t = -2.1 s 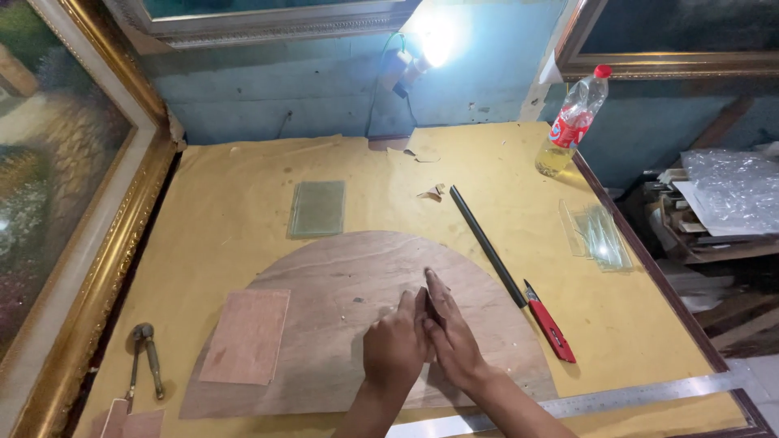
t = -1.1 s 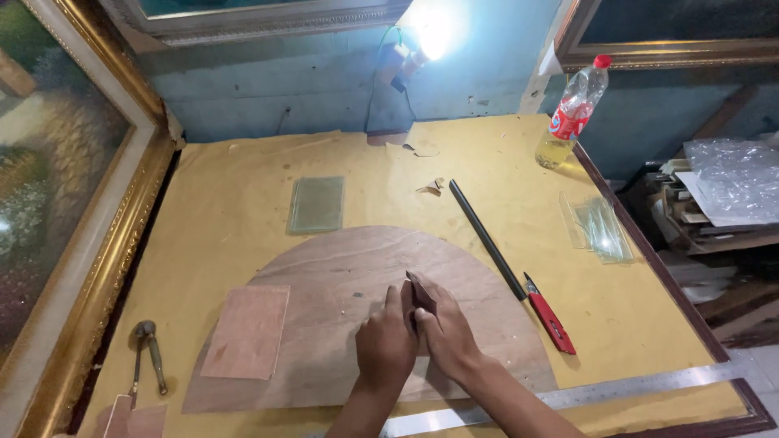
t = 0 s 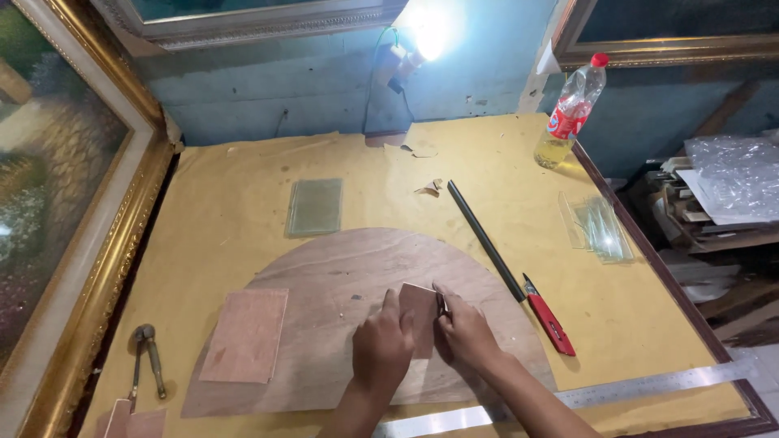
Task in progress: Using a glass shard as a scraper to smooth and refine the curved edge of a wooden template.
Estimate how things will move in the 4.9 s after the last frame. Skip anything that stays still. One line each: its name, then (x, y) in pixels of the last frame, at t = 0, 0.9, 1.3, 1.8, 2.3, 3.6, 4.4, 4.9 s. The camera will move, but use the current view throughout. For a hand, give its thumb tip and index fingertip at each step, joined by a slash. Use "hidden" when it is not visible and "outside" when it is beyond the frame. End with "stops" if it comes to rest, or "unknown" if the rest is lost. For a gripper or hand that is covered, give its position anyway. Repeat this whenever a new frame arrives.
folded piece of sandpaper: (439, 303) (430, 291) (445, 296) (422, 297) (423, 303) (424, 300) (424, 296) (441, 295)
left hand: (409, 313)/(397, 299) (430, 306)/(422, 297) (431, 302)/(415, 303) (420, 313)/(418, 301) (418, 297)/(407, 308) (415, 296)/(400, 301) (425, 305)/(413, 310) (432, 296)/(414, 307)
right hand: (448, 319)/(435, 281) (444, 304)/(418, 264) (451, 305)/(435, 285) (427, 308)/(417, 272) (424, 319)/(420, 279) (427, 317)/(421, 279) (434, 307)/(407, 270) (446, 304)/(429, 279)

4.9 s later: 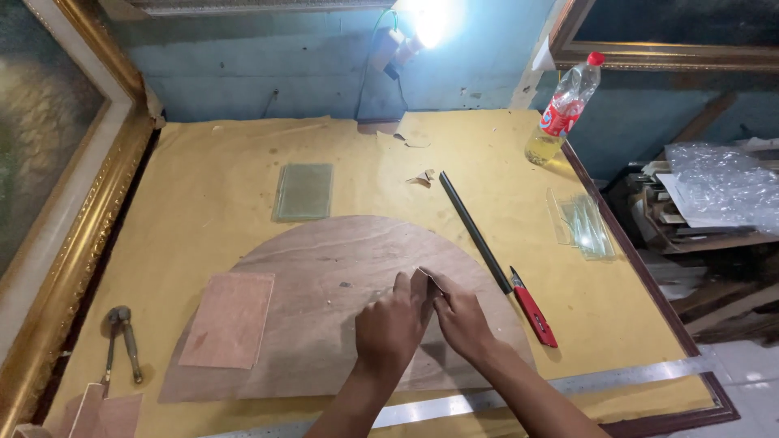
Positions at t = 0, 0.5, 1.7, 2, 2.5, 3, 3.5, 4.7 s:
small rectangular plywood piece: (420, 297) (421, 302) (417, 305) (412, 304) (410, 305) (417, 304) (408, 301) (403, 306)
folded piece of sandpaper: (433, 285) (440, 292) (437, 293) (426, 290) (432, 288) (438, 291) (418, 289) (396, 287)
left hand: (426, 285)/(407, 296) (419, 298)/(402, 296) (413, 306)/(396, 280) (413, 308)/(395, 280) (405, 302)/(387, 288) (411, 300)/(397, 295) (412, 298)/(394, 276) (392, 302)/(383, 280)
right hand: (438, 293)/(422, 268) (449, 305)/(434, 276) (444, 310)/(430, 273) (428, 307)/(415, 266) (437, 303)/(430, 271) (445, 307)/(435, 273) (426, 314)/(410, 264) (406, 316)/(388, 264)

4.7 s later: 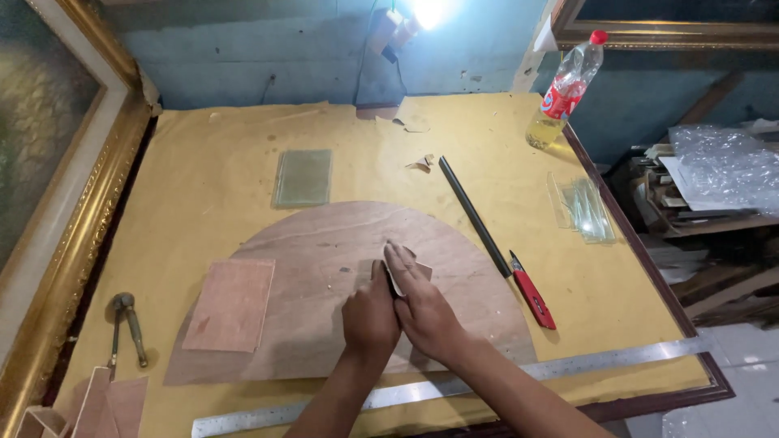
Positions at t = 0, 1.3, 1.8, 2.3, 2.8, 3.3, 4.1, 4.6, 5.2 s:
small rectangular plywood piece: (402, 290) (422, 288) (421, 293) (407, 283) (410, 288) (406, 286) (416, 288) (410, 284) (402, 291)
folded piece of sandpaper: (394, 270) (418, 262) (411, 260) (422, 273) (430, 280) (420, 274) (432, 288) (418, 275) (404, 270)
left hand: (391, 286)/(381, 264) (423, 278)/(407, 268) (420, 293)/(411, 292) (406, 278)/(388, 269) (407, 283)/(389, 283) (409, 277)/(392, 281) (414, 282)/(396, 277) (415, 270)/(401, 281) (396, 295)/(388, 261)
right hand: (405, 299)/(386, 247) (427, 269)/(404, 233) (425, 272)/(400, 246) (430, 282)/(420, 246) (437, 299)/(431, 257) (424, 299)/(420, 253) (441, 310)/(432, 272) (423, 295)/(418, 247) (422, 302)/(399, 247)

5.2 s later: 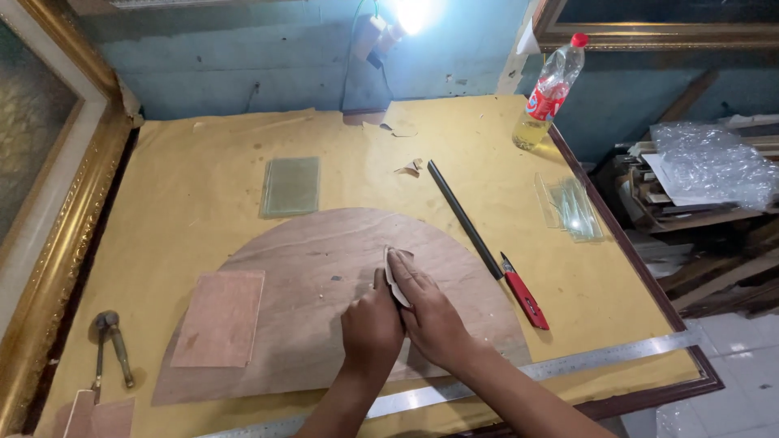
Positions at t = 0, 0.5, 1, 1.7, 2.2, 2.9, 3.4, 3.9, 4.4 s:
small rectangular plywood piece: (394, 299) (398, 294) (404, 293) (408, 290) (401, 295) (404, 298) (409, 301) stops
folded piece of sandpaper: (396, 279) (405, 283) (420, 291) (421, 283) (419, 292) (423, 282) (425, 285) (410, 280) (412, 274)
left hand: (388, 303)/(380, 269) (399, 286)/(387, 282) (402, 289)/(383, 278) (408, 286)/(391, 289) (396, 291)/(375, 276) (399, 294)/(382, 294) (412, 292)/(390, 302) (406, 304)/(399, 297) (406, 295)/(396, 286)
right hand: (415, 310)/(390, 255) (417, 306)/(401, 259) (430, 298)/(418, 264) (429, 293)/(414, 256) (427, 299)/(418, 265) (427, 288)/(411, 265) (425, 287)/(408, 266) (419, 293)/(392, 257) (422, 285)/(395, 259)

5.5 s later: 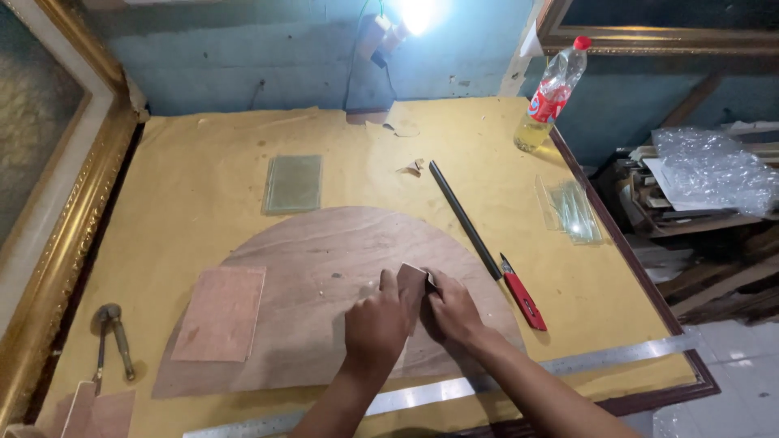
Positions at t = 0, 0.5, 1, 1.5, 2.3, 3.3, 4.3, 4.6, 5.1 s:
small rectangular plywood piece: (411, 293) (405, 298) (402, 296) (403, 310) (403, 297) (417, 292) (406, 279) (393, 275) (397, 276)
folded piece of sandpaper: (431, 282) (427, 286) (408, 280) (436, 279) (424, 268) (425, 268) (419, 254) (397, 250) (398, 246)
left hand: (408, 285)/(387, 286) (403, 294)/(382, 297) (399, 287)/(389, 288) (379, 317)/(372, 322) (395, 302)/(394, 292) (414, 289)/(407, 277) (414, 269)/(407, 268) (395, 267)/(390, 260) (399, 266)/(386, 257)
right hand: (434, 292)/(424, 267) (426, 297)/(416, 271) (412, 301)/(399, 256) (437, 300)/(425, 287) (425, 284)/(422, 245) (441, 279)/(418, 258) (437, 264)/(412, 245) (416, 267)/(389, 239) (418, 261)/(391, 236)

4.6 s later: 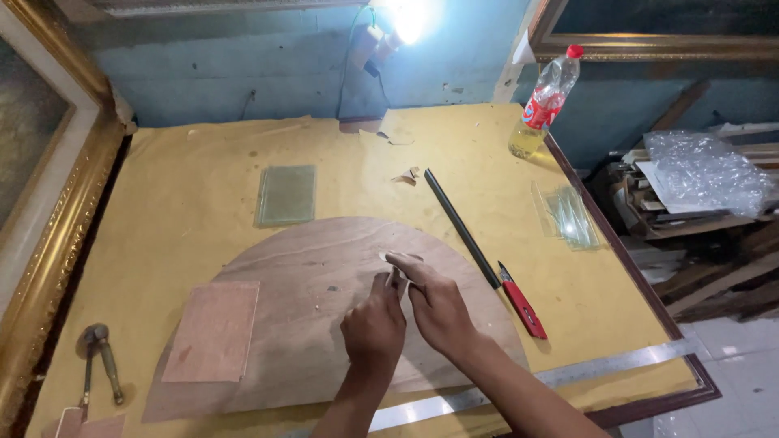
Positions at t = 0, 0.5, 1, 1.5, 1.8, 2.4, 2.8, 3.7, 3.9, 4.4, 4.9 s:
small rectangular plywood piece: (392, 292) (396, 292) (392, 294) (391, 290) (376, 292) (366, 294) (377, 290) (379, 291) (368, 289) (369, 303) (370, 297)
folded piece of sandpaper: (396, 268) (396, 263) (392, 260) (390, 266) (387, 266) (377, 282) (387, 274) (397, 269) (379, 276) (370, 286) (372, 280)
left hand: (394, 284)/(389, 276) (397, 282)/(384, 272) (394, 283)/(381, 277) (391, 280)/(386, 277) (381, 281)/(371, 269) (368, 284)/(365, 272) (380, 281)/(384, 261) (376, 291)/(374, 292) (376, 284)/(375, 278) (369, 284)/(378, 296) (371, 289)/(379, 287)
right hand: (416, 285)/(387, 256) (417, 278)/(389, 253) (403, 271)/(383, 248) (405, 279)/(381, 248) (396, 284)/(384, 251) (384, 303)/(375, 259) (397, 308)/(375, 258) (404, 293)/(392, 243) (383, 301)/(363, 256) (375, 303)/(355, 267) (378, 297)/(359, 262)

